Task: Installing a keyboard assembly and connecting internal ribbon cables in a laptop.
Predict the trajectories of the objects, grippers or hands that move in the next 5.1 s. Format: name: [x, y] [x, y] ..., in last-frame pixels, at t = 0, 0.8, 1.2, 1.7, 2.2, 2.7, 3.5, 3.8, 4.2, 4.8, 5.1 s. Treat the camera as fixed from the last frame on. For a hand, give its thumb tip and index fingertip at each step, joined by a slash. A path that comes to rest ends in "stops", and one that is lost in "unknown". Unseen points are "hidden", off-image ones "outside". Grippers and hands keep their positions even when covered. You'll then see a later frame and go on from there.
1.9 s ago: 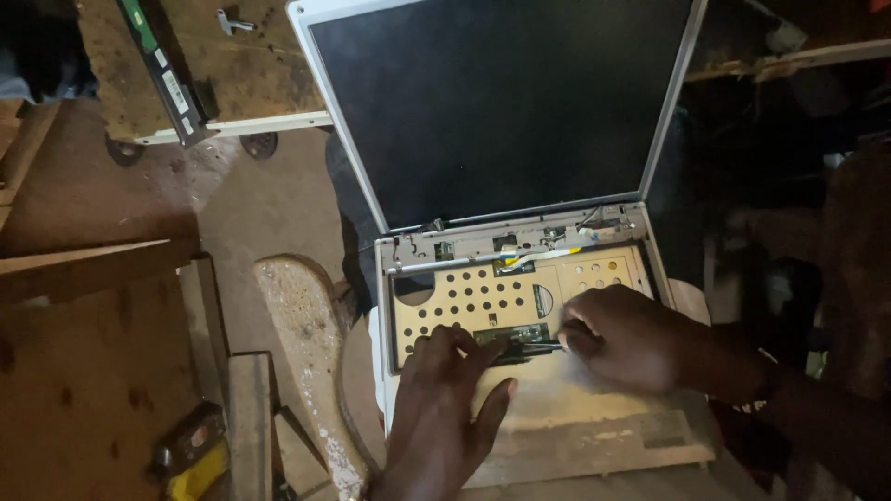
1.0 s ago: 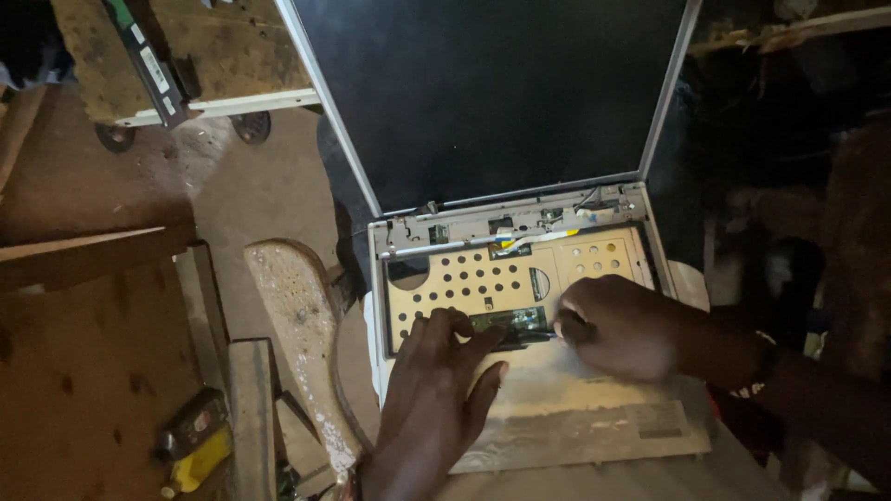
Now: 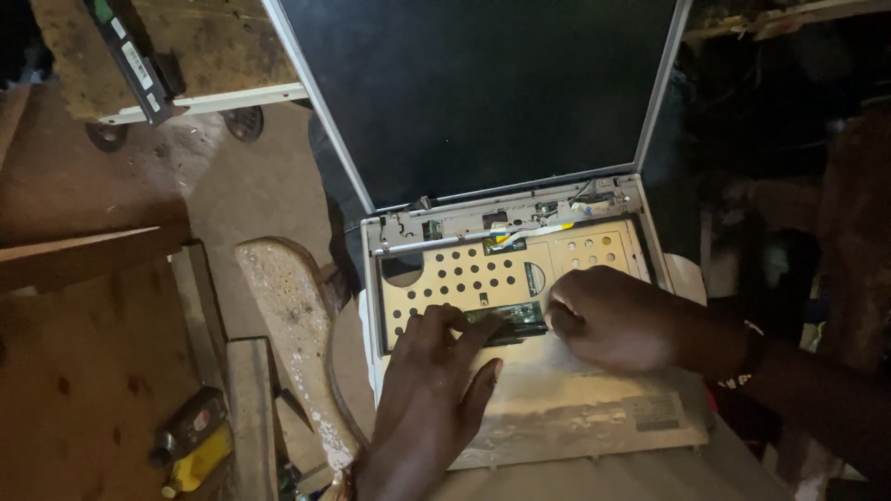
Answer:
black metal tweezers: [530, 328] [551, 316] [547, 317] [545, 319] [532, 326] [532, 329] [525, 324] stops
silver-backed laptop keyboard with ribbon cable: [543, 397] [539, 391] [540, 390] [537, 389] [530, 396] [533, 398] [530, 390] stops
left hand: [499, 360]/[499, 315] [493, 359]/[501, 318] [495, 357]/[500, 315] [493, 360]/[496, 316] [481, 371]/[475, 329] [488, 366]/[480, 326] [483, 364]/[477, 328] [480, 366]/[477, 326] [475, 370]/[474, 330] [480, 384]/[476, 330] [485, 379]/[475, 329]
right hand: [550, 312]/[578, 343] [588, 332]/[554, 310] [580, 327]/[548, 313] [564, 325]/[549, 310] [556, 326]/[539, 303] [561, 326]/[543, 315] [550, 329]/[535, 306] [552, 323]/[540, 310] [551, 321]/[539, 303] [557, 323]/[546, 316] [558, 315]/[542, 309]

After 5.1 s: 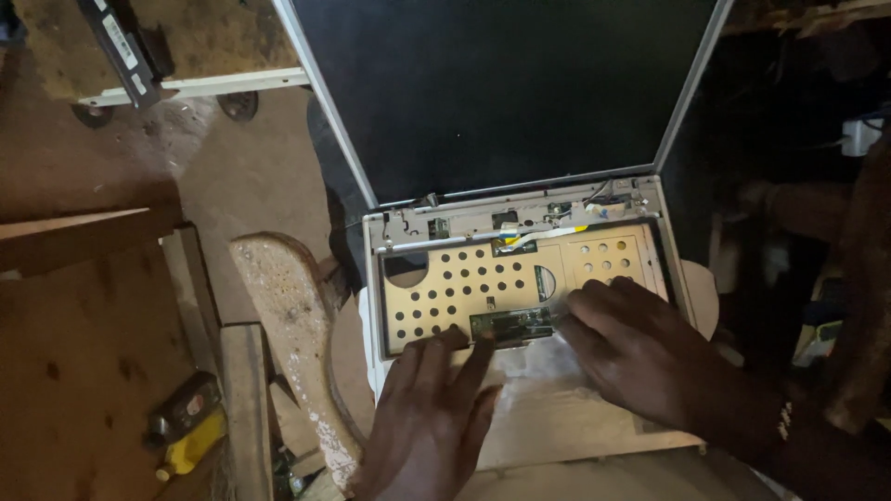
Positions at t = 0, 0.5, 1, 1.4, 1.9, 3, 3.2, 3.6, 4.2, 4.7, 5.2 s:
black metal tweezers: [540, 330] [542, 329] [543, 327] [544, 325] [541, 319] [551, 310] [529, 303] [527, 300] [520, 298] [523, 303] [534, 291]
left hand: [497, 389]/[487, 334] [501, 391]/[503, 332] [499, 389]/[501, 333] [501, 389]/[503, 332] [501, 387]/[506, 331] [498, 385]/[504, 329] [500, 388]/[511, 329] [502, 383]/[502, 321] [501, 379]/[506, 328] [498, 387]/[504, 336] [493, 328]/[460, 307]
right hand: [576, 322]/[559, 315] [581, 320]/[563, 323] [576, 328]/[560, 308] [574, 320]/[562, 319] [576, 326]/[563, 330] [555, 327]/[543, 310] [523, 325]/[522, 302] [523, 328]/[523, 293] [527, 320]/[518, 290] [514, 325]/[514, 310] [523, 322]/[525, 299]

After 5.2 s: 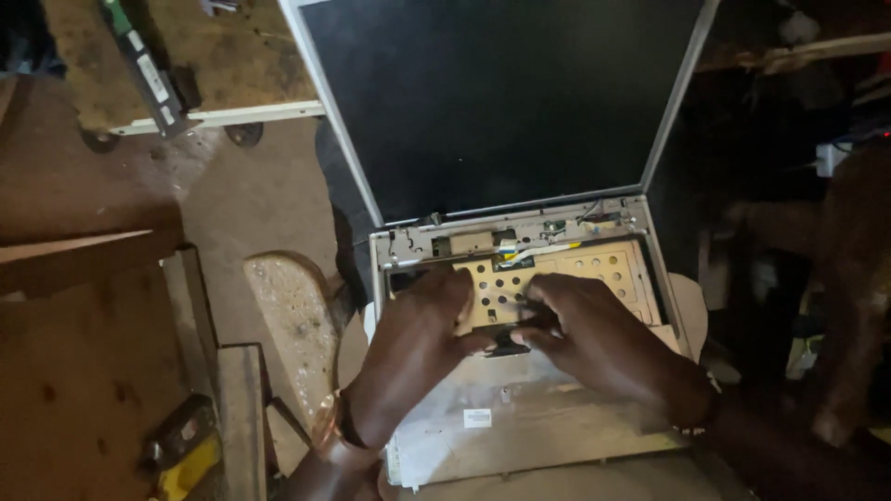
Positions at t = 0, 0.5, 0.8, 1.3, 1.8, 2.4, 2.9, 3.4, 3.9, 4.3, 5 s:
black metal tweezers: [530, 306] [517, 293] [526, 283] [532, 293] [538, 319] [531, 338] [535, 333] [532, 308] [613, 347] [603, 364] [509, 317]
silver-backed laptop keyboard with ribbon cable: [540, 411] [538, 409] [537, 406] [539, 409] [546, 417] [552, 426] [561, 434] [552, 427] [551, 412] [551, 411] [546, 427]
left hand: [493, 341]/[463, 322] [497, 340]/[494, 332] [497, 338]/[494, 329] [489, 340]/[492, 325] [509, 376]/[509, 360] [509, 383]/[498, 365] [517, 389]/[510, 362] [511, 405]/[517, 355] [510, 393]/[518, 344] [493, 381]/[509, 343] [496, 397]/[506, 347]
right hand: [521, 335]/[522, 313] [525, 338]/[526, 313] [535, 323]/[532, 308] [553, 331]/[539, 316] [533, 367]/[528, 351] [518, 388]/[513, 357] [526, 360]/[514, 331] [518, 338]/[518, 315] [635, 487]/[596, 354] [634, 478]/[585, 358] [508, 342]/[527, 344]

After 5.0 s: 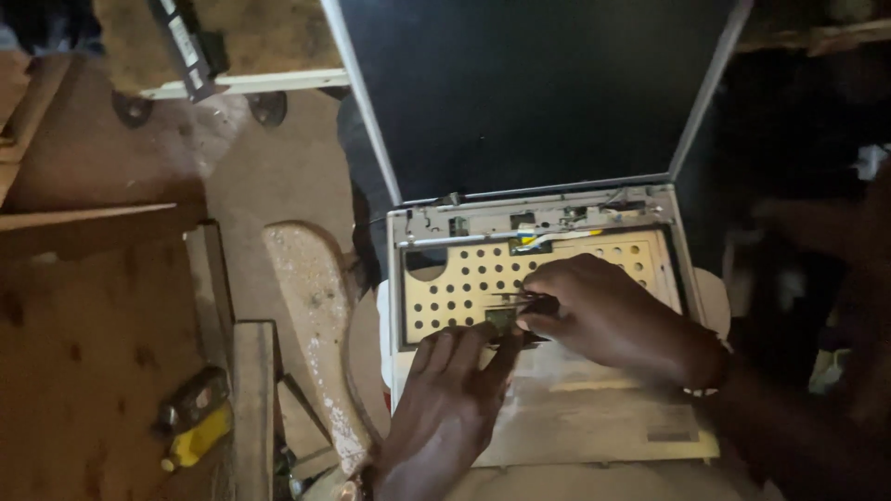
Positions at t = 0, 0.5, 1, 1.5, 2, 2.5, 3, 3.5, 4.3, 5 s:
silver-backed laptop keyboard with ribbon cable: [554, 406] [553, 404] [546, 392] [549, 392] [553, 391] [553, 387] [550, 381] [553, 376] [554, 379] [549, 384]
left hand: [504, 374]/[517, 325] [506, 370]/[516, 332] [503, 372]/[513, 317] [497, 387]/[515, 322] [503, 393]/[517, 320] [511, 379]/[500, 316] [501, 363]/[502, 313] [513, 352]/[511, 321] [516, 358]/[517, 313] [508, 364]/[514, 316]
right hand: [520, 323]/[539, 326] [527, 325]/[548, 332] [526, 327]/[529, 294] [532, 324]/[535, 288] [536, 323]/[537, 291] [537, 326]/[539, 293] [536, 327]/[538, 292] [535, 326]/[541, 291] [534, 322]/[545, 294] [526, 316]/[548, 329]

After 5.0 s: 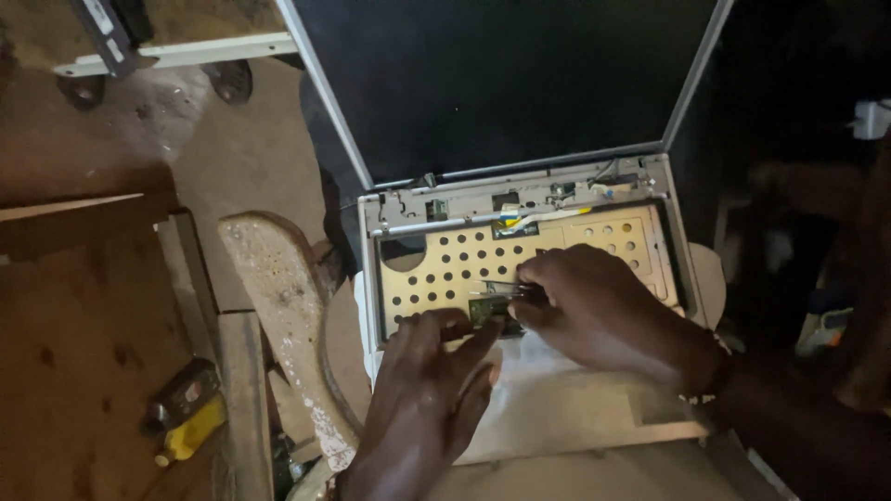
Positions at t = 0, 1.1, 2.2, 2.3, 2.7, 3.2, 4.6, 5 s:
black metal tweezers: [512, 288] [511, 290] [548, 301] [537, 298] [543, 311] stops
left hand: [493, 368]/[498, 315] [487, 358]/[477, 314] [478, 351]/[495, 312] [477, 351]/[493, 313] [475, 354]/[495, 309] stops
right hand: [513, 309]/[537, 323] [516, 310]/[536, 313] [550, 323]/[527, 292] [552, 321]/[517, 280] [585, 327]/[553, 294] [582, 328]/[550, 292] [586, 328]/[548, 293] [583, 321]/[549, 295]

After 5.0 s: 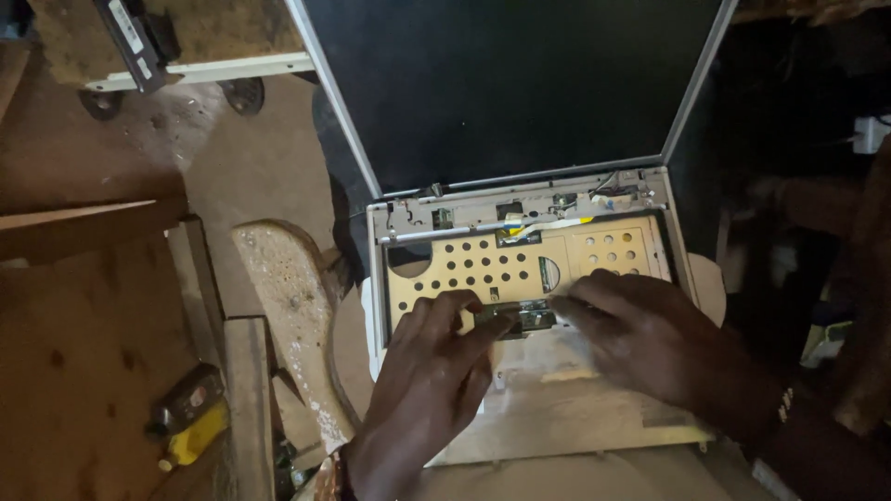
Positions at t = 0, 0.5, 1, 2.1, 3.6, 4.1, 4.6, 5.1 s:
left hand: [484, 353]/[508, 316] [489, 350]/[509, 316] [489, 348]/[510, 313] [496, 350]/[515, 309] [496, 367]/[501, 326] [501, 371]/[496, 321] stops
right hand: [588, 326]/[554, 300] [594, 340]/[553, 300] [588, 336]/[550, 303] [567, 331]/[548, 311] [575, 336]/[556, 315] [582, 337]/[557, 308] [571, 339]/[556, 320] [561, 327]/[556, 322]

